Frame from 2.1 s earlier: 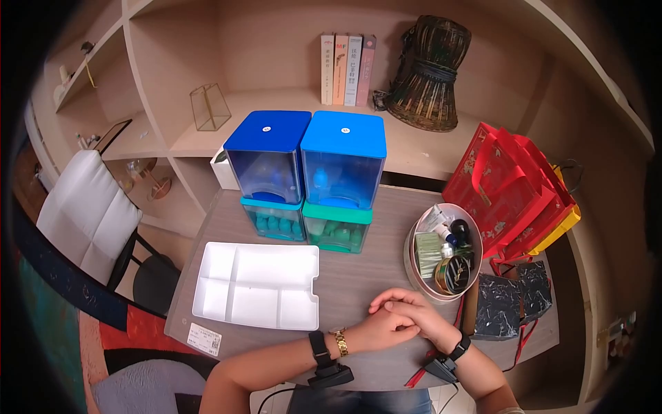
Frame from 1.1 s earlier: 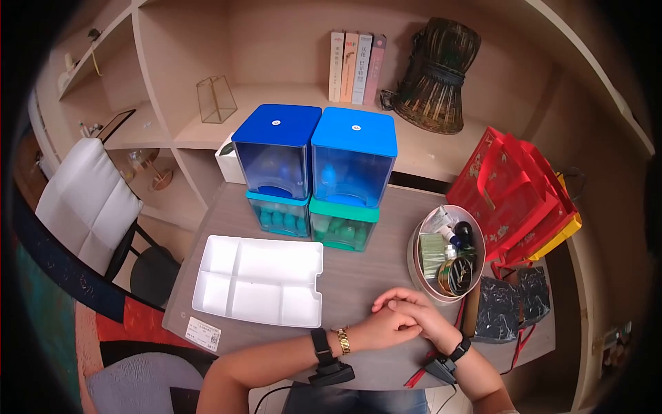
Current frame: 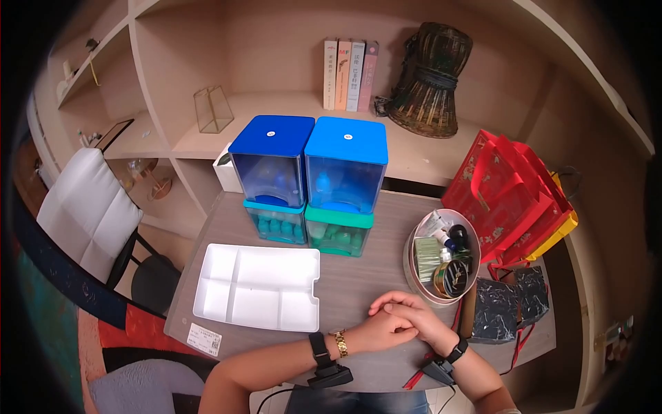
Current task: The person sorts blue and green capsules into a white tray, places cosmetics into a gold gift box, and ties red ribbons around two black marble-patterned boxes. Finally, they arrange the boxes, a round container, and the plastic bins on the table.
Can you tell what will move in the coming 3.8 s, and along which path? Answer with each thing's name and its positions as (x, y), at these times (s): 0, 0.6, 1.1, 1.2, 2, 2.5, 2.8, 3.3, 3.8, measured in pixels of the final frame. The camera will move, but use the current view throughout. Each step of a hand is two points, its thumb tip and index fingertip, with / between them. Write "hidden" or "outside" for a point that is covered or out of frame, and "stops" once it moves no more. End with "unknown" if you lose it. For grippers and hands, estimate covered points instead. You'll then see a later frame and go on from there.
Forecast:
large black marble-patterned gift box with gold interior: (490, 310) (490, 310) (497, 314) (497, 313) (493, 337) (375, 330) (381, 333) (407, 327) (387, 308)
left hand: (414, 335)/(408, 336) (411, 338)/(406, 337) (428, 344)/(436, 331) (438, 348)/(449, 327) (432, 406)/(444, 362) (339, 379)/(333, 351) (350, 370)/(338, 341) (349, 367)/(323, 308) (365, 370)/(365, 356)
right hand: (387, 306)/(375, 309) (488, 301)/(500, 281) (517, 330)/(527, 321) (517, 330)/(524, 322) (508, 368)/(525, 348) (401, 368)/(423, 332) (406, 367)/(420, 334) (444, 288)/(447, 236) (407, 247)/(420, 217)

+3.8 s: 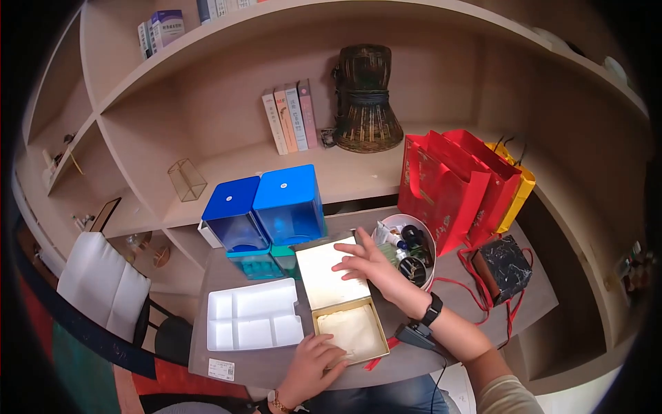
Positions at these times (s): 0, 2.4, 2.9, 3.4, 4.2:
large black marble-patterned gift box with gold interior: (344, 310) (319, 303) (341, 315) (338, 308) (341, 313)
green perfume bottle with round black cap: (414, 242) (411, 242) (414, 242) (331, 331) (326, 336)
left hand: (345, 365)/(343, 354) outside (296, 270)/(290, 261) (309, 280)/(317, 273) (314, 283)/(321, 276)
right hand: (346, 259)/(361, 230) (404, 258)/(413, 234) (411, 255)/(420, 230) (324, 344)/(330, 321) (405, 276)/(407, 258)

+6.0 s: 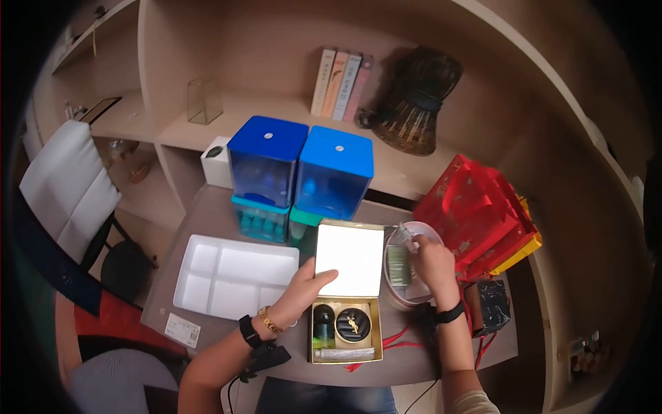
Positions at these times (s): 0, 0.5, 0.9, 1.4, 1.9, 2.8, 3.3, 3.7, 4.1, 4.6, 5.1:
small white tube with dark blue cap: (410, 242) (353, 323) (339, 348) hidden hidden (348, 304) (348, 310) (349, 343) (353, 344) (342, 349) (364, 346)
right hand: (419, 254)/(419, 240) (386, 329)/(372, 315) (366, 349)/(362, 342) (366, 350)/(358, 346) (353, 352)/(351, 347) (363, 309)/(369, 305) (366, 318)/(371, 313) (370, 341)/(375, 338) (377, 344)/(378, 340) (368, 351)/(362, 344) (380, 339)/(369, 337)

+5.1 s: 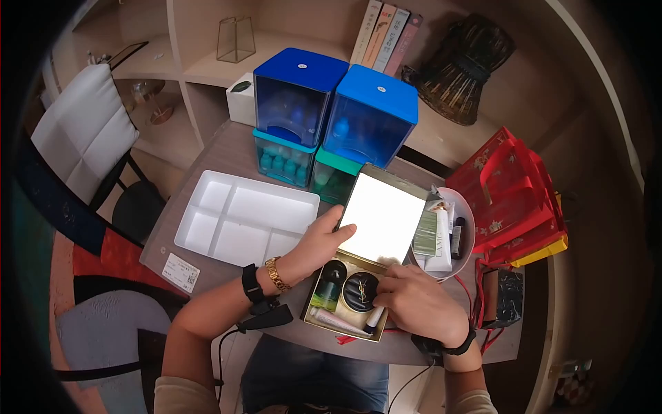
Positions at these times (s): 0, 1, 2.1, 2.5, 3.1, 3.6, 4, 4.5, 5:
large black marble-patterned gift box with gold interior: (361, 267) (361, 263) (360, 263) (360, 263) (360, 262) (361, 261) (361, 263) (360, 297) (360, 295)
small white tube with dark blue cap: (374, 317) hidden (378, 311) (347, 309) (351, 311) (355, 312) (358, 313) hidden hidden
left hand: (354, 227)/(357, 219) (354, 225)/(359, 216) (353, 224)/(357, 216) (354, 224)/(357, 216) (354, 224)/(357, 216) (353, 225)/(357, 218) (354, 218)/(361, 214) (351, 217)/(367, 251) (353, 348)/(398, 306)
right hand: (393, 311)/(382, 306) (364, 302)/(364, 295) (394, 307)/(390, 297) (352, 316)/(353, 305) (354, 307)/(366, 302) (360, 307)/(361, 306) (391, 279)/(408, 279) (487, 249)/(493, 254) (474, 257)/(484, 263)

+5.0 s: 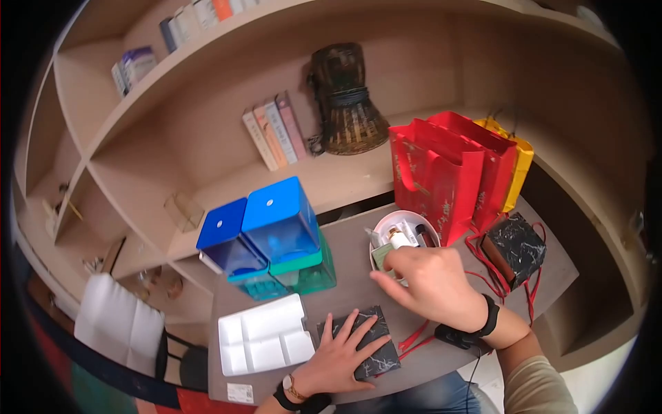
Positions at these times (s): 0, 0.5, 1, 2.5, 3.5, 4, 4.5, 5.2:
large black marble-patterned gift box with gold interior: (364, 342) (364, 342) (364, 342) (364, 342) (364, 342) (361, 349) (365, 334) (401, 365)
long red ribbon: (416, 339) (416, 339) (416, 339) (399, 293) (370, 343) (374, 351) (375, 333) (400, 366)
left hand: (375, 385)/(388, 337) (373, 378)/(381, 330) (375, 378)/(382, 332) (232, 310)/(209, 297) (339, 307)/(341, 306) (362, 335)/(344, 324) (342, 301)/(345, 303) (379, 330)/(389, 324)
right hand: (382, 277)/(402, 272) (414, 288)/(417, 279) (444, 312)/(444, 309) (482, 270)/(482, 268) (404, 373)/(388, 379) (389, 372)/(374, 388) (399, 351)/(388, 348) (404, 352)/(390, 342)

